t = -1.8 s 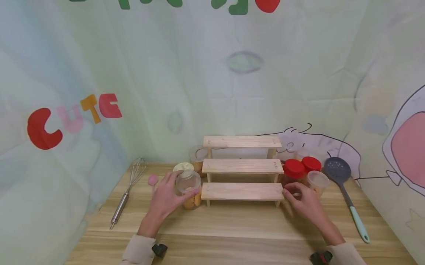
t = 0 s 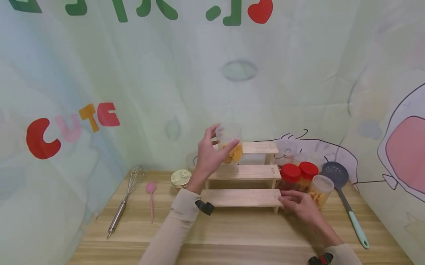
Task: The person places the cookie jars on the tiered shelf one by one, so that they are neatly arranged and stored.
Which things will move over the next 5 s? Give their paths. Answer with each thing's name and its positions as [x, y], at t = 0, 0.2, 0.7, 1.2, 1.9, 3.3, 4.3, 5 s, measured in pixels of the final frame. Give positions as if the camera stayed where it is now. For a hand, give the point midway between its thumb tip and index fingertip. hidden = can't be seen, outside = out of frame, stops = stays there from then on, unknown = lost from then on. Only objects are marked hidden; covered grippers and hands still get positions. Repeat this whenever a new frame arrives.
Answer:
wide clear cookie jar: [230, 144] [237, 140] [250, 138] [258, 137] [262, 135] stops
gold-lidded glass cookie jar: [181, 183] [181, 183] [181, 183] [181, 183] [181, 183] [183, 183] [178, 166] [209, 147]
left hand: [220, 133] [228, 128] [242, 135] [248, 143] [245, 143] [176, 178] [174, 162] [202, 143]

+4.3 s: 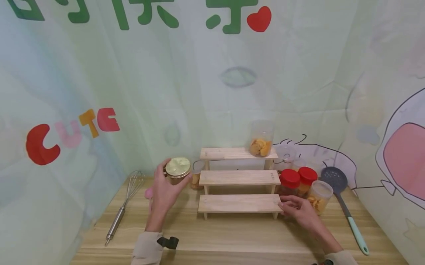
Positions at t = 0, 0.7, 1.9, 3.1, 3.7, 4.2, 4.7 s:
gold-lidded glass cookie jar: [178, 171] [209, 152] [238, 144] stops
wide clear cookie jar: [196, 174] [196, 174] [196, 174] [196, 174] [196, 174] [194, 174] [185, 167]
left hand: [173, 166] [202, 148] [226, 145] [216, 148] [187, 160] [187, 164] [176, 156]

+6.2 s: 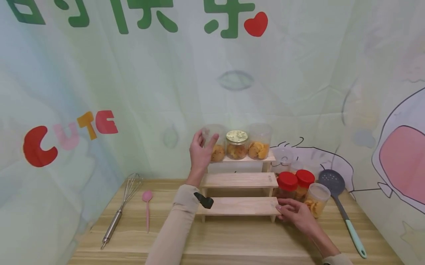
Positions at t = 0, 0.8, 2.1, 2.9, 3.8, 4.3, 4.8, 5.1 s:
cookie jar with translucent lid: [316, 200] [316, 200] [316, 200] [316, 200] [293, 183] [256, 178] [231, 170] [222, 167]
left hand: [203, 131] [203, 138] [192, 192] [194, 197] stops
right hand: [268, 202] [268, 202] [304, 180] [305, 188] [282, 171] [244, 166] [219, 161] [211, 159]

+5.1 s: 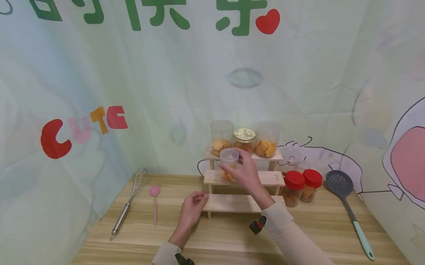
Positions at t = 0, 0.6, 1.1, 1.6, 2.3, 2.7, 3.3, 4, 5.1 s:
red-lidded cookie jar: [293, 188] [293, 188] [293, 188] [293, 188] [293, 186] [292, 186] [295, 184] [289, 169] [246, 163]
right hand: [218, 157] [216, 156] [232, 168] [281, 171] [283, 175] [282, 176] [286, 171] [282, 154] [236, 149]

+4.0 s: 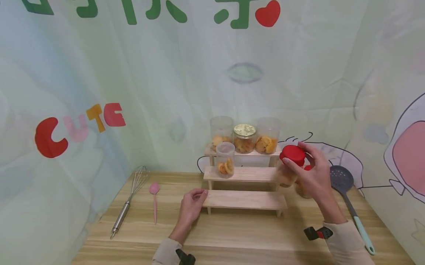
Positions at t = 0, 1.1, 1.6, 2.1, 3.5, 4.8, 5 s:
red-lidded cookie jar: [290, 166] [246, 160] stops
red-lidded cookie jar: [306, 183] [306, 183] [306, 183] [306, 183] [311, 181] [300, 166] [288, 166]
right hand: [282, 151] [236, 147] [242, 149] [272, 161] [305, 172] [294, 155] [281, 154]

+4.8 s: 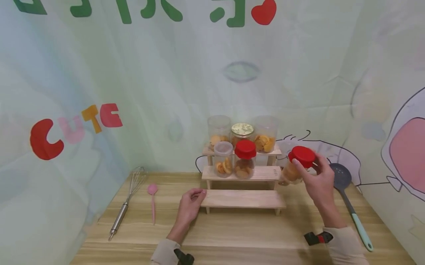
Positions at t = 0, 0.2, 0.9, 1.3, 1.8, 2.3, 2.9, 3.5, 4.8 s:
red-lidded cookie jar: [297, 165] [286, 165] [266, 160] stops
small clear cookie jar: [300, 169] [300, 169] [300, 169] [300, 169] [300, 169] [300, 169] [300, 169] [301, 168] [293, 180]
right hand: [292, 154] [279, 153] [259, 149] [259, 151] [270, 163] [294, 165] [296, 157] [294, 158] [287, 170]

